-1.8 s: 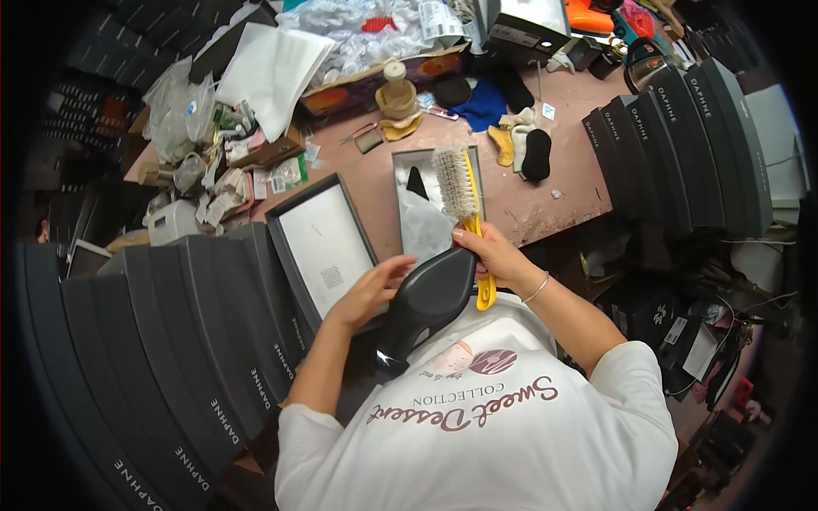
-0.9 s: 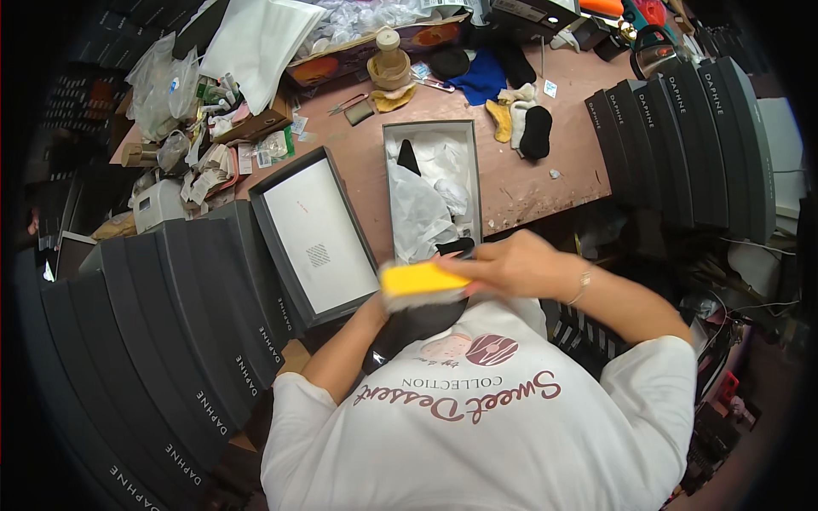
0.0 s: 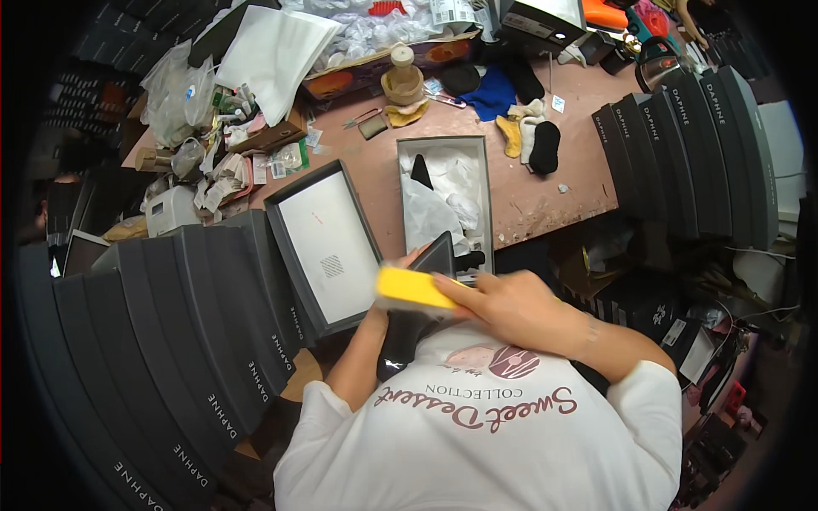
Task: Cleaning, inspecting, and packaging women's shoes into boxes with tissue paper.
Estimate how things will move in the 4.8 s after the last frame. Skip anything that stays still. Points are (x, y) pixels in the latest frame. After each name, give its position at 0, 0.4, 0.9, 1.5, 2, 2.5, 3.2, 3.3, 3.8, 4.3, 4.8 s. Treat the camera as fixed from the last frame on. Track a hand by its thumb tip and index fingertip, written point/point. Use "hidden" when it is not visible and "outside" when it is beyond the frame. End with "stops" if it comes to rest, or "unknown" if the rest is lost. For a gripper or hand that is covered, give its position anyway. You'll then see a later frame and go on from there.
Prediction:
black pointed high-heel shoe: (412, 313) (403, 300) (413, 282) (410, 226) (443, 229) (439, 258) (395, 260) (399, 265) (400, 265) (349, 250) (354, 246)
yellow brush: (435, 295) (434, 224) (529, 170) (503, 181) stops
black oblong cleaning sponge: (544, 147) (544, 147) (544, 147) (547, 143) (470, 75) (459, 191) (397, 316) (400, 314) (412, 301) (426, 287) (418, 262)
left hand: (406, 253)/(425, 246) (389, 246)/(418, 245) (386, 230)/(435, 219) (382, 181)/(440, 185) (421, 183)/(467, 189) (422, 208)/(463, 213) (358, 211)/(402, 210) (357, 219)/(405, 218) (367, 260)/(409, 242) (327, 226)/(350, 217) (325, 220)/(349, 218)
right hand: (461, 312)/(443, 276) (455, 253)/(445, 221) (529, 189)/(534, 161) (542, 151)/(558, 137) (468, 91)/(461, 77) (478, 202)/(461, 184) (432, 319)/(406, 317) (447, 328)/(422, 326) (450, 309)/(427, 308) (459, 284)/(435, 275) (457, 261)/(438, 237)

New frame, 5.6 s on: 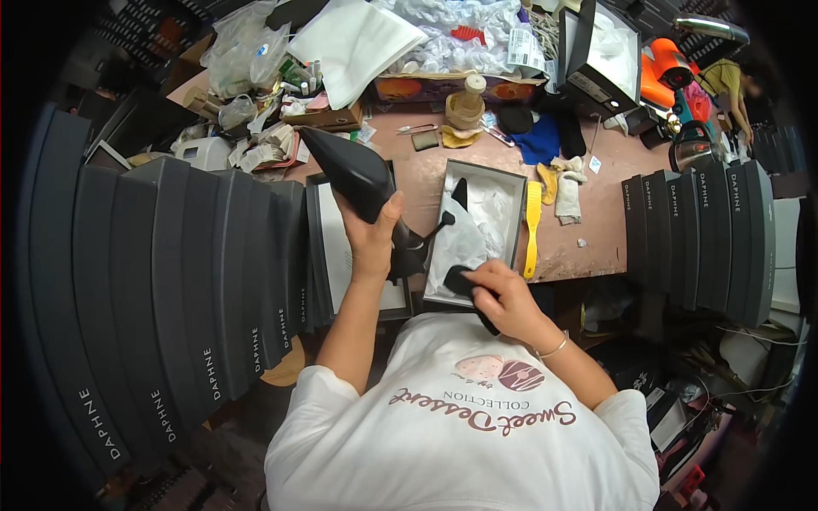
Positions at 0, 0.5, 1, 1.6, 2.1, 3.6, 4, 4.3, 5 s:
black pointed high-heel shoe: (373, 199) (474, 223) (419, 260) (369, 221) (413, 274) (403, 228) (406, 189) (455, 205) (468, 236)
black oblong cleaning sponge: (470, 294) (472, 256) (472, 216) (497, 302) hidden (448, 241) (572, 190) (575, 194) (584, 204)
white tissue paper wad: hidden (478, 211) (423, 220) (355, 234) hidden (522, 103) (522, 103) (510, 103) (470, 187)
left hand: (396, 195)/(374, 173) (405, 226)/(427, 231) (425, 255)/(442, 245) (387, 218)/(400, 215) (406, 229)/(420, 226) (407, 218)/(419, 210) (421, 205)/(444, 207) (462, 223)/(476, 232) (473, 263)/(488, 268)
right hand: (474, 289)/(463, 269) (479, 235)/(469, 223) (472, 246)/(469, 207) (499, 301)/(492, 289) (430, 275)/(416, 262) (463, 269)/(448, 249) (570, 195)/(572, 173) (515, 121)/(504, 112) (479, 207)/(473, 188)

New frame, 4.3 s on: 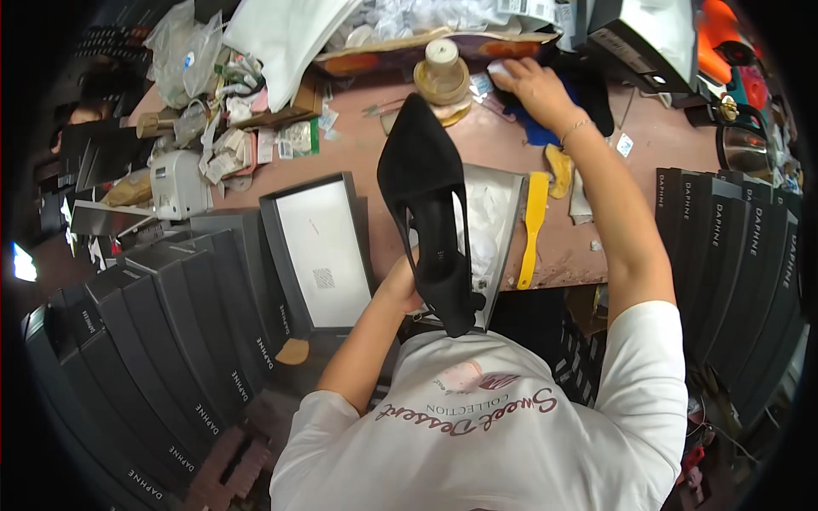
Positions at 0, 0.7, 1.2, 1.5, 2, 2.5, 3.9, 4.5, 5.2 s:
black pointed high-heel shoe: (429, 215) (445, 256) (383, 291) (320, 290) (313, 301) (318, 302) (329, 325) stops
black pointed high-heel shoe: (442, 237) (442, 237) (442, 237) (442, 237) (442, 237) (442, 237) (383, 266) (393, 245) (398, 247)
black oblong cleaning sponge: (595, 186) (605, 199) (605, 199) (605, 199) (605, 199) (605, 199) (605, 199) (607, 188) (528, 264)
white tissue paper wad: (501, 72) (416, 241) (357, 218) (309, 241) (320, 242) stops
white tissue paper sheet: (442, 246) (442, 246) (442, 246) (442, 246) (442, 246) (432, 259) (464, 223) stops
left hand: (436, 243)/(455, 250) (454, 282)/(472, 288) (355, 377)/(385, 360) (338, 351)/(332, 318) (355, 338)/(342, 313) (345, 347)/(328, 319) (405, 267)/(448, 271) (427, 253)/(447, 252) (400, 261)/(411, 251)
right hand: (517, 86)/(501, 73) (452, 230)/(438, 214) (386, 192)/(363, 134) (323, 233)/(311, 199) (364, 335)/(361, 324) (424, 300)/(429, 280) (442, 349)/(444, 343) (601, 205)/(609, 190) (509, 303)/(506, 276)

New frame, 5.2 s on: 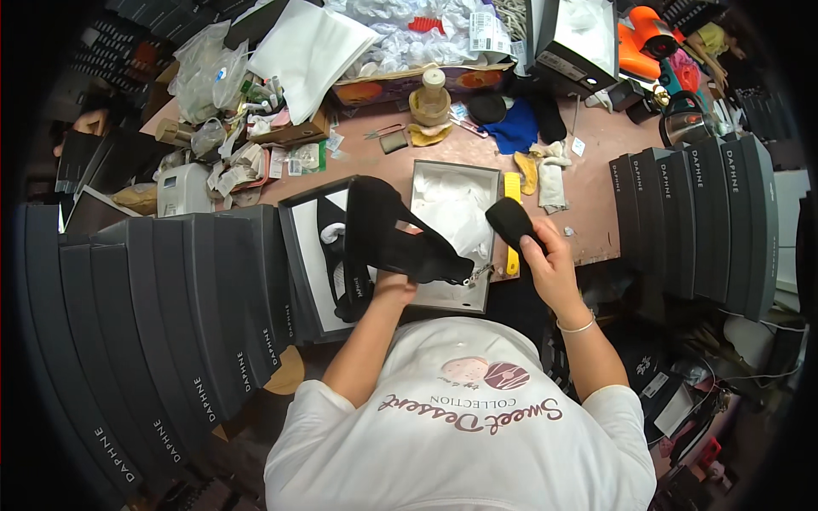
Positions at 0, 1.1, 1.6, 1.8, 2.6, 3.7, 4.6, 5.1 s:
black pointed high-heel shoe: (399, 243) (423, 280) (415, 248) (432, 271) (392, 242) (439, 252) (453, 261) (448, 263)
black oblong cleaning sponge: (514, 226) (469, 319) (523, 273) (526, 273) (537, 273) (557, 208) stops
white tissue paper wad: hidden hidden hidden hidden hidden (472, 227) (452, 260) (444, 256)
left hand: (405, 243)/(413, 236) (417, 243)/(426, 235) (422, 258)/(419, 228) (422, 246)/(431, 234) (421, 232)/(433, 230) (435, 279)/(467, 287) (446, 284)/(470, 292) (443, 284)/(468, 298)
right hand: (504, 257)/(497, 235) (452, 297)/(439, 286) (518, 289)/(512, 278) (483, 291)/(474, 278) (546, 272)/(530, 262) (469, 245)/(474, 241) (471, 261)/(446, 236) (454, 273)/(442, 239)

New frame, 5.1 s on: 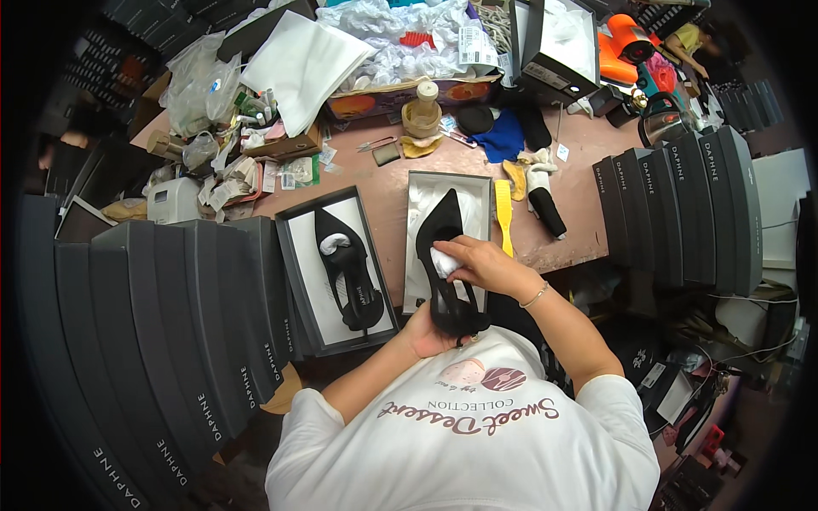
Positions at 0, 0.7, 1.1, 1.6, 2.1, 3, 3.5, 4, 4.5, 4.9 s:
black pointed high-heel shoe: (447, 268) (459, 262) (464, 255) (460, 283) (457, 279) (449, 279) (446, 285) (463, 281) (454, 272) (463, 274)
yellow brush: (504, 217) (504, 217) (504, 217) (504, 217) (501, 224) (537, 201) (526, 187) (529, 207) (567, 180) (508, 244)
white tissue paper wad: (445, 261) (462, 228) (471, 212) (464, 253) (460, 249) (462, 256) (461, 261) (498, 252) (492, 236) hidden
left hand: (443, 288)/(469, 300) (455, 283)/(472, 295) (458, 285)/(474, 295) (467, 255)/(449, 211) (456, 278)/(461, 276) (455, 286)/(451, 261) (447, 289)/(428, 254) (423, 287)/(468, 289) (429, 283)/(451, 274) (437, 312)/(439, 274)
right hand: (455, 277)/(442, 243) (460, 243)/(474, 226) (482, 222)/(494, 186) (476, 253)/(484, 228) (490, 241)/(505, 214) (545, 237)/(543, 211) (523, 209)/(523, 193) (529, 201)/(509, 203) (564, 225)/(558, 205) (560, 245)/(556, 218)

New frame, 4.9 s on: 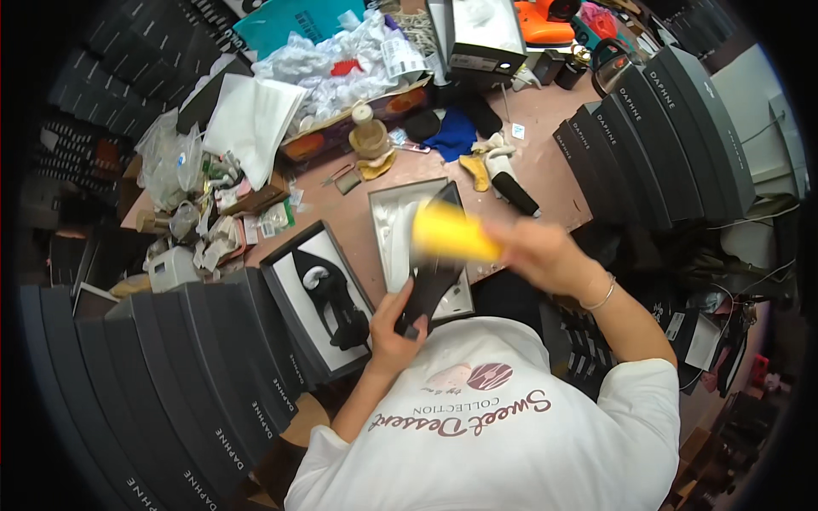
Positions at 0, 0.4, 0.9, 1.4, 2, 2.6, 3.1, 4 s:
black pointed high-heel shoe: (432, 278) (433, 268) (440, 304) (415, 297) (410, 292) (407, 286) (424, 286) (403, 281)
yellow brush: (470, 238) (519, 177) (467, 222) (453, 209) (433, 287) (450, 294) (421, 212) (481, 308)
left hand: (418, 320)/(409, 284) (414, 326)/(411, 294) (394, 268)/(432, 261) (376, 256)/(423, 254) (376, 268)/(418, 257) (372, 259)/(418, 255) (383, 258)/(437, 253) (359, 241)/(408, 234)
right hand: (517, 225)/(504, 200) (517, 203)/(514, 175) (459, 229)/(439, 220) (459, 227)/(457, 193) (455, 309)/(436, 278) (465, 308)/(444, 272) (445, 239)/(433, 212) (503, 322)/(486, 299)

